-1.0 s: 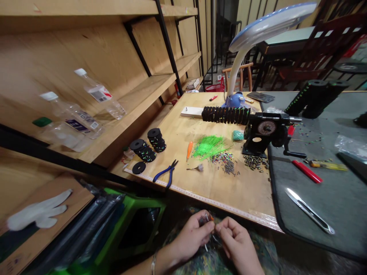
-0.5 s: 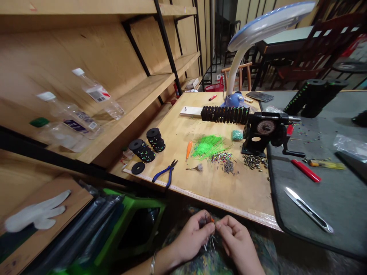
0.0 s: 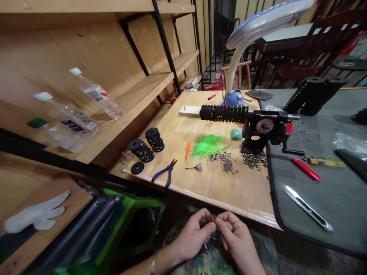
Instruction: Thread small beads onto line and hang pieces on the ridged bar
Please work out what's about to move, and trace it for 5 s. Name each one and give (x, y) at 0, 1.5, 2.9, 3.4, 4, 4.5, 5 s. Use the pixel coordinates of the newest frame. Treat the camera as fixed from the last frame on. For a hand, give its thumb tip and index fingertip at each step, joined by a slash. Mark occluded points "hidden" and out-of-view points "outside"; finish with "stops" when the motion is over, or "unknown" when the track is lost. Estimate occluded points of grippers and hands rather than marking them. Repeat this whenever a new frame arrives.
wire threader with amber beads: (212, 220) (209, 223) (190, 178) (180, 149) (191, 164) stops
bunch of wires with dark beads and pale tubes: (205, 235) (204, 225) (174, 184) (182, 191) (194, 201) (204, 209) (201, 213)
left hand: (218, 223)/(210, 226) (214, 226)/(215, 227) (187, 179)/(184, 180) (175, 150)/(175, 143) (211, 202)/(207, 203) (224, 210)/(216, 215) (217, 214)/(215, 220)
right hand: (216, 216)/(217, 225) (223, 214)/(223, 221) unknown

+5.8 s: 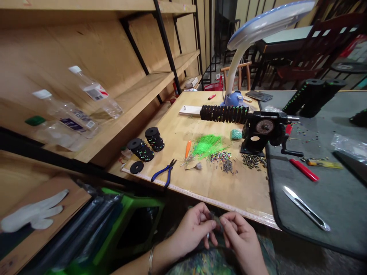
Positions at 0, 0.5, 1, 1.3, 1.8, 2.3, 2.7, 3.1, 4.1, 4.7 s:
bunch of wires with dark beads and pale tubes: (209, 225) (210, 222) (213, 218) (213, 222) (205, 213) (204, 213) (208, 220) (208, 221) (206, 216) (194, 200)
left hand: (220, 221)/(211, 220) (221, 222)/(211, 222) (222, 221)/(213, 218) (221, 220)/(215, 222) (215, 215)/(211, 219) (215, 215)/(211, 219) (217, 219)/(213, 222) (217, 225)/(214, 222) (215, 221)/(216, 222) (201, 202)/(201, 205)
right hand: (221, 217)/(221, 226) (216, 219)/(216, 225) (218, 217)/(218, 224) (219, 218)/(219, 225) (219, 224)/(221, 234) (218, 221)/(220, 233) (216, 219)/(215, 223) (222, 214)/(223, 223) (218, 220)/(217, 224) (221, 224)/(224, 234)

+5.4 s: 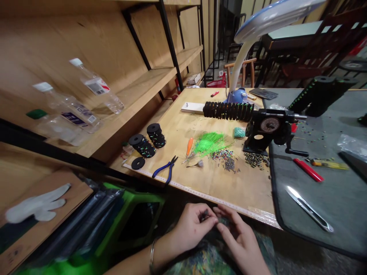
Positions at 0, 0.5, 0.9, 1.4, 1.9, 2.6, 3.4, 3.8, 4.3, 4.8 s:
bunch of wires with dark beads and pale tubes: (204, 217) (209, 210) (210, 225) (209, 228) (213, 218) (212, 212) (208, 210) (212, 215) (208, 217) (208, 218)
thin clear fishing line: (218, 222) (217, 219) (221, 216) (222, 213) (218, 215) (220, 215) (220, 219) (219, 216) (221, 214) (222, 214)
left hand: (216, 219)/(217, 224) (214, 214)/(213, 209) (218, 216)/(211, 214) (221, 219)/(212, 216) (218, 219)/(214, 223) (223, 214)/(217, 218) (218, 212)/(214, 215) (218, 217)/(216, 221) (218, 218)/(216, 220) (219, 221)/(216, 220)
right hand: (218, 223)/(215, 210) (218, 217)/(220, 227) (224, 213)/(224, 220) (225, 212)/(223, 217) (218, 213)/(218, 219) (222, 212)/(221, 219) (221, 217)/(221, 227) (221, 214)/(219, 219) (224, 211)/(223, 217) (225, 212)/(224, 218)

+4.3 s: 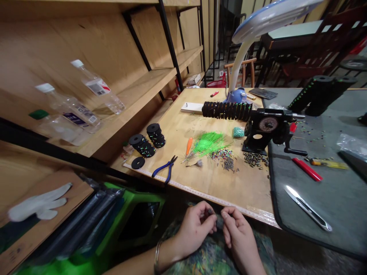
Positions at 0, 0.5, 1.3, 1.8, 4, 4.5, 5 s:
bunch of wires with dark beads and pale tubes: (206, 216) (206, 217) (206, 208) (193, 195) (188, 143) (187, 153) (187, 153)
thin clear fishing line: (220, 213) (220, 213) (214, 220) (218, 219) hidden hidden hidden
left hand: (217, 217)/(215, 219) (217, 220)/(215, 218) (212, 210)/(215, 209) (201, 194)/(203, 193) (190, 144)/(189, 139) (248, 164)/(253, 166) (246, 160)/(252, 164)
right hand: (223, 210)/(222, 216) (224, 211)/(223, 217) (215, 220)/(217, 227) (220, 222)/(224, 230) unknown

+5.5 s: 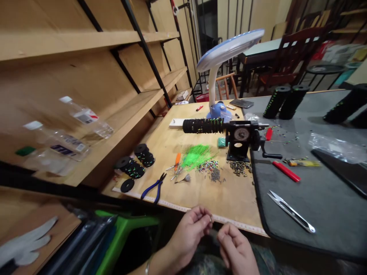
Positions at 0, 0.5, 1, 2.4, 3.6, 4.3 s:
thin clear fishing line: (217, 229) (203, 229) (202, 229) (200, 231) (197, 228) (183, 220)
small metal swivel: (211, 219) (202, 221) (200, 222) (201, 225) (196, 225) (177, 219)
left hand: (212, 217)/(209, 218) (201, 217)/(200, 219) (199, 218)/(198, 218) (199, 220)/(199, 220) (196, 221)/(196, 228) (178, 215)/(176, 220)
right hand: (218, 229)/(220, 242) (202, 231)/(207, 242) (200, 230)/(204, 243) (202, 228)/(203, 241) (196, 228)/(202, 236) (188, 223)/(187, 231)

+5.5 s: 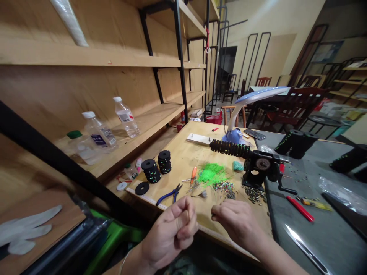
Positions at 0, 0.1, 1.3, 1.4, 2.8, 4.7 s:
thin clear fishing line: (204, 212) (202, 206) (210, 201) (212, 204) (233, 218) (208, 197)
left hand: (192, 212)/(187, 219) (184, 207)/(180, 215) (196, 214)/(201, 225) (200, 218)/(203, 231) (229, 197)/(225, 204) (188, 170)/(190, 169)
right hand: (215, 214)/(212, 221) (213, 207)/(212, 213) (219, 199)/(219, 207) (221, 200)/(219, 207) (248, 224)/(243, 229) unknown

